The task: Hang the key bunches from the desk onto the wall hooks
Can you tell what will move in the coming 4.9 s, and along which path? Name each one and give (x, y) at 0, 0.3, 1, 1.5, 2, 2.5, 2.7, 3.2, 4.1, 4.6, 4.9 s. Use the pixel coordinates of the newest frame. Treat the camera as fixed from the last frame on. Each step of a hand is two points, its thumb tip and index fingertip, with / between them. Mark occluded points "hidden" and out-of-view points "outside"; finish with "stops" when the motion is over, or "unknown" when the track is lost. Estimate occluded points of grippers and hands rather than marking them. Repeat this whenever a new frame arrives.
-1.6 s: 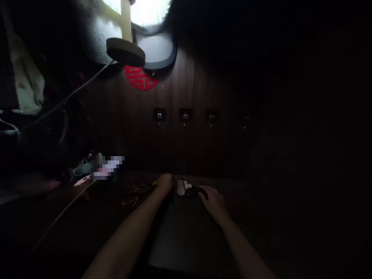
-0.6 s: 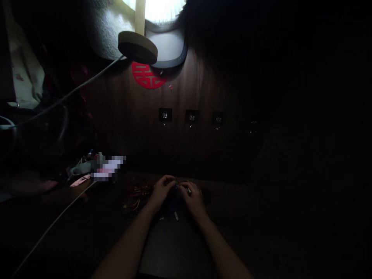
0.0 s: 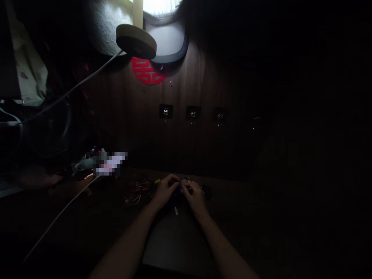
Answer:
small key bunch with blue fob: (179, 188) (184, 185) (164, 125) (167, 126) (168, 127) (166, 133) stops
key ring with dark blue fob: hidden hidden (172, 192) (172, 192) (172, 192) (172, 192) (172, 192) (172, 192) (170, 196) (176, 197) (175, 202)
blue-headed key with silver blade: (176, 208) (176, 208) (176, 208) (176, 208) (176, 208) (176, 208) (176, 208) (176, 208) (176, 208) (185, 193) (185, 194)
left hand: (178, 183)/(180, 182) (184, 184)/(184, 183) (162, 123)/(161, 124) (166, 123)/(165, 123) (165, 126)/(165, 124) (163, 145)/(162, 142) (163, 159)/(163, 156) (164, 184)/(169, 181) (161, 191)/(171, 191) (155, 187)/(161, 187) (158, 193)/(158, 188)
right hand: (184, 186)/(181, 188) (187, 183)/(185, 185) (184, 184)/(180, 185) (184, 184)/(180, 185) (185, 184)/(181, 186) (184, 185)/(181, 186) (184, 184)/(180, 186) (181, 189)/(175, 185) (181, 195)/(174, 189) (191, 192)/(188, 188) (192, 190)/(189, 186)

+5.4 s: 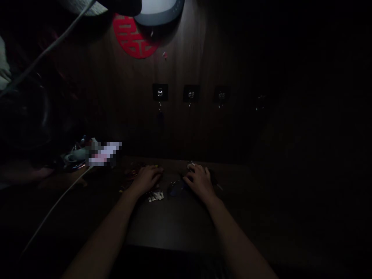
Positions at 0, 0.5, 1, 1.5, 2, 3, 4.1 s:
key bunch with dark red tag: hidden hidden (161, 171) (170, 173) (172, 175) (157, 120) (159, 118)
left hand: (158, 175)/(164, 171) (161, 172)/(163, 171) (162, 164)/(160, 163) (170, 170)/(168, 169) (170, 169)/(171, 170) (158, 111)/(156, 110) (160, 122)/(156, 117)
right hand: (185, 177)/(184, 180) (191, 178)/(186, 173) (182, 176)/(178, 174) (176, 172)/(174, 174) (178, 170)/(177, 173) (185, 169)/(182, 164) (186, 169)/(182, 164)

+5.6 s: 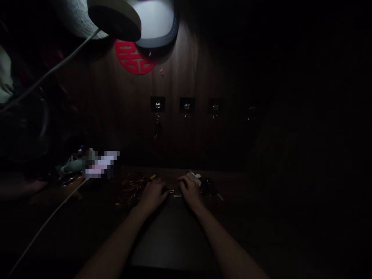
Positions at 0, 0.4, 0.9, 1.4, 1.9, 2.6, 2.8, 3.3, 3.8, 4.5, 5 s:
key ring with dark blue fob: (171, 192) (165, 181) (165, 182) (157, 176) (152, 145) (157, 127) stops
dark key bunch with brown tag: (155, 180) (155, 180) (155, 180) (155, 180) (155, 180) (155, 180) (155, 180) (155, 180) (155, 180) (160, 189) (164, 195)
left hand: (168, 192)/(167, 191) (164, 176)/(166, 178) (164, 172)/(165, 172) (159, 167)/(160, 165) (152, 140)/(151, 138) (157, 120)/(156, 119) (156, 123)/(156, 121) (152, 144)/(153, 140) (148, 172)/(153, 167) (168, 193)/(171, 194) (149, 179)/(156, 174)
right hand: (182, 182)/(177, 181) (180, 182)/(176, 181) (171, 184)/(169, 182) (171, 187)/(169, 190) (174, 185)/(171, 188) (174, 185)/(171, 188) (174, 185)/(171, 188) (173, 185)/(171, 188) (172, 186)/(171, 188) (178, 184)/(175, 186) (167, 195)/(166, 192)

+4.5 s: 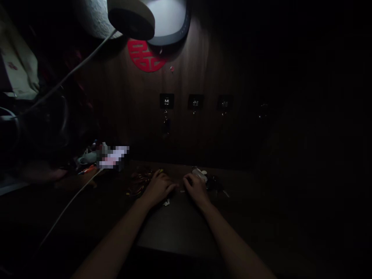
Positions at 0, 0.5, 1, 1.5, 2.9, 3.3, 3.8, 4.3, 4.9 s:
dark key bunch with brown tag: (167, 183) (171, 189) (179, 181) (177, 180) (176, 179) (173, 179) (178, 182) (171, 180) (164, 142)
left hand: (176, 186)/(178, 187) (157, 173)/(163, 169) (160, 176)/(164, 174) (173, 191)/(174, 182) (173, 177)/(173, 176) (168, 178)/(173, 176) (177, 181)/(180, 180) (172, 172)/(173, 170) (165, 133)/(162, 133)
right hand: (185, 178)/(182, 181) (174, 188)/(173, 185) (182, 183)/(182, 182) (182, 179)/(181, 178) (182, 175)/(180, 178) (188, 174)/(187, 169) (183, 177)/(181, 173) (187, 174)/(187, 167) (187, 175)/(185, 168)

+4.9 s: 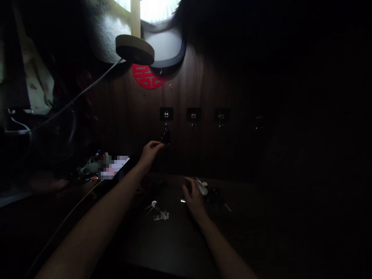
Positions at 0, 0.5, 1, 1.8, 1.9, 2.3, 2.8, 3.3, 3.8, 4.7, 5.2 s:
dark key bunch with brown tag: (163, 153) (167, 137) (166, 141) stops
key bunch with red and yellow lanyard: (133, 193) (133, 193) (133, 193) (133, 193) (133, 193) (133, 193) (133, 188) (126, 186) (128, 186) (125, 189) (130, 185)
left hand: (164, 145)/(161, 144) (167, 127)/(164, 128) (167, 131)/(164, 133) (155, 171)/(155, 169) (152, 177)/(151, 175) (147, 191)/(150, 191) (149, 196)/(150, 193) (135, 189)/(138, 185) (128, 188)/(131, 182) (142, 191)/(141, 188) (141, 188)/(140, 187)
right hand: (185, 187)/(183, 179) (186, 188)/(184, 179) (187, 188)/(184, 179) (185, 188)/(183, 181) (185, 188)/(182, 181) (184, 189)/(181, 182) (185, 189)/(182, 183) (189, 187)/(187, 182) (202, 185)/(199, 178) (200, 186)/(196, 179) (205, 184)/(202, 177)

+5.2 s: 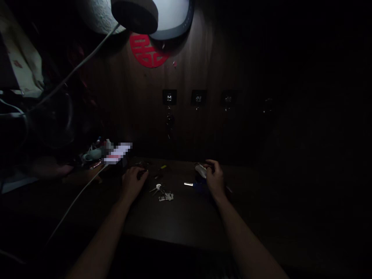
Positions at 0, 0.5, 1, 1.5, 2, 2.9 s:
blue-headed key with silver blade: (195, 186) (195, 186) (198, 185) (186, 182) (179, 183) (167, 171)
key bunch with red and yellow lanyard: (136, 169) (138, 170) (139, 171) (134, 182) stops
left hand: (146, 172)/(145, 171) (148, 171)/(146, 170) (150, 175)/(148, 173) (164, 178)/(166, 175) (173, 185)/(174, 183) (164, 168)/(166, 172)
right hand: (209, 168)/(206, 161) (214, 167)/(212, 164) (199, 183)/(192, 180) (184, 190)/(181, 188) (179, 182)/(177, 178) (182, 180)/(178, 178)

